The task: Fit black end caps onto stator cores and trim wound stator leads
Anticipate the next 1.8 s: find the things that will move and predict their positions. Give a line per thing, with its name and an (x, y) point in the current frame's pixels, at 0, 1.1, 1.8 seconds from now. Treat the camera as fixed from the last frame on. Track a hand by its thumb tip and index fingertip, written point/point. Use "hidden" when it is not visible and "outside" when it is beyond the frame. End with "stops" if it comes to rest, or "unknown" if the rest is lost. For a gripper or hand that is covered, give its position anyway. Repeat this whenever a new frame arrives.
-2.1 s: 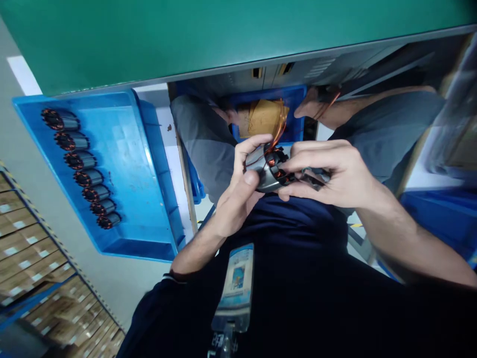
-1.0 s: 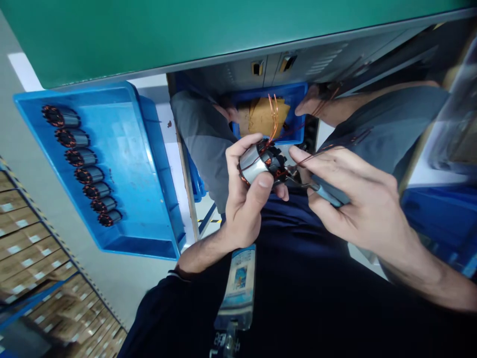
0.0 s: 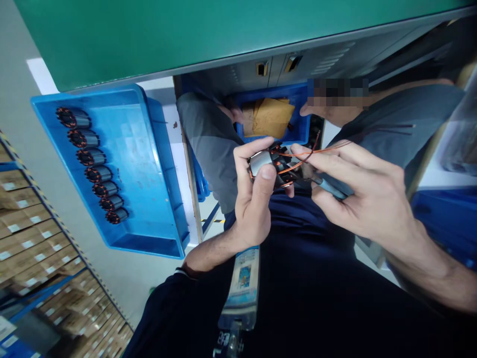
copper-wound stator with leads: (271, 166) (268, 151) (286, 176)
blue-handled wire cutters: (317, 177) (301, 142) (325, 172)
left hand: (265, 162)/(268, 145) (262, 128)/(258, 136) (274, 155)/(277, 164)
right hand: (313, 183)/(291, 147) (297, 151)/(282, 128) (318, 177)/(297, 148)

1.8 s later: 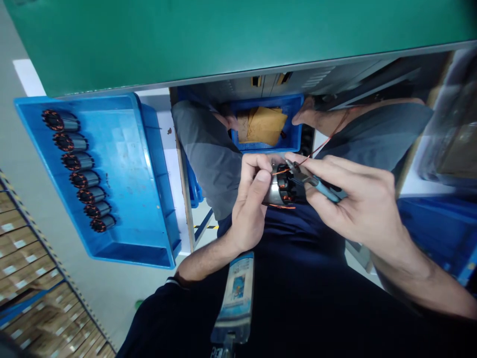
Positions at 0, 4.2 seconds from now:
left hand: (266, 166)/(269, 174) (309, 184)/(317, 173)

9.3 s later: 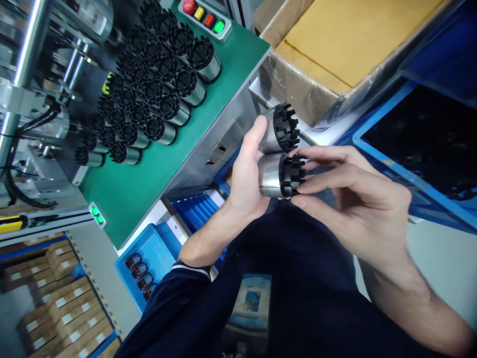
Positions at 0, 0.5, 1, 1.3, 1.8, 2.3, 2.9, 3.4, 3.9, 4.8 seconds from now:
steel stator core: hidden (285, 136) (278, 153) (271, 180) (289, 194) (290, 193) hidden hidden (277, 169) (268, 171)
steel stator core: hidden (279, 181) (314, 194) (286, 225) (289, 218) (288, 215) hidden hidden (285, 207) (270, 209)
black plastic end cap: (294, 175) (300, 182) (320, 182) hidden hidden hidden hidden hidden hidden hidden
black plastic end cap: hidden hidden hidden hidden hidden (416, 158) (357, 171) (310, 164) (302, 168) (290, 170)
black plastic end cap: hidden hidden hidden hidden hidden hidden (377, 150) (330, 174) (318, 180) (308, 177)
right hand: (290, 201)/(299, 186) (293, 204)/(312, 165) (291, 219)/(317, 174) (269, 238)/(269, 212) (389, 154)/(394, 150) (407, 154)/(418, 143) (353, 186)/(365, 138) (302, 196)/(328, 140) (297, 198)/(323, 143) (287, 197)/(313, 144)

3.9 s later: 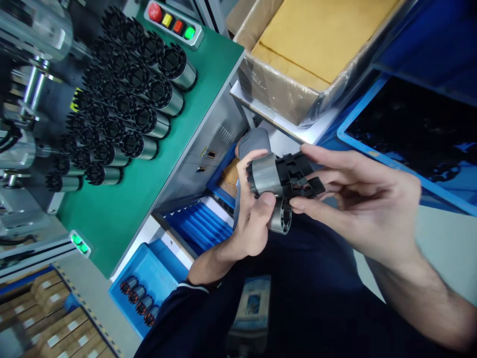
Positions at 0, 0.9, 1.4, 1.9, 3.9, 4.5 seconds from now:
steel stator core: (265, 176) (256, 180) (258, 185) (254, 156) (242, 164) (228, 164)
steel stator core: (279, 216) (263, 220) (263, 226) (262, 197) (263, 203) (254, 197)
black plastic end cap: (291, 174) (278, 178) (275, 186) (267, 155) (244, 160) (229, 159)
black plastic end cap: (309, 185) (298, 184) (294, 194) (313, 197) (280, 205) (270, 198)
left hand: (268, 193)/(265, 152) (257, 183)/(263, 153) (246, 199)/(255, 183) (236, 147)/(275, 153) (207, 170)/(256, 179) (191, 168)/(251, 174)
right hand: (290, 205)/(309, 147) (279, 206)/(298, 149) (272, 214)/(287, 161) (311, 212)/(310, 174) (272, 221)/(277, 194) (268, 223)/(269, 182)

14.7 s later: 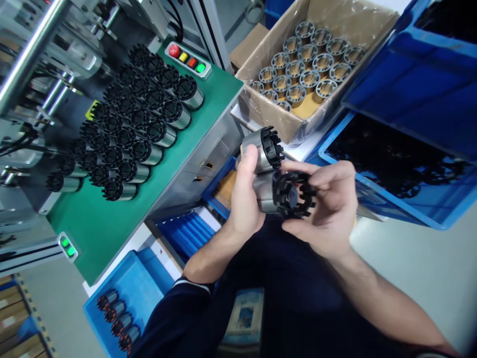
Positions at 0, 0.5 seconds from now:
black plastic end cap: (294, 195) (275, 195)
right hand: (282, 230)/(312, 187) (268, 225)/(281, 172)

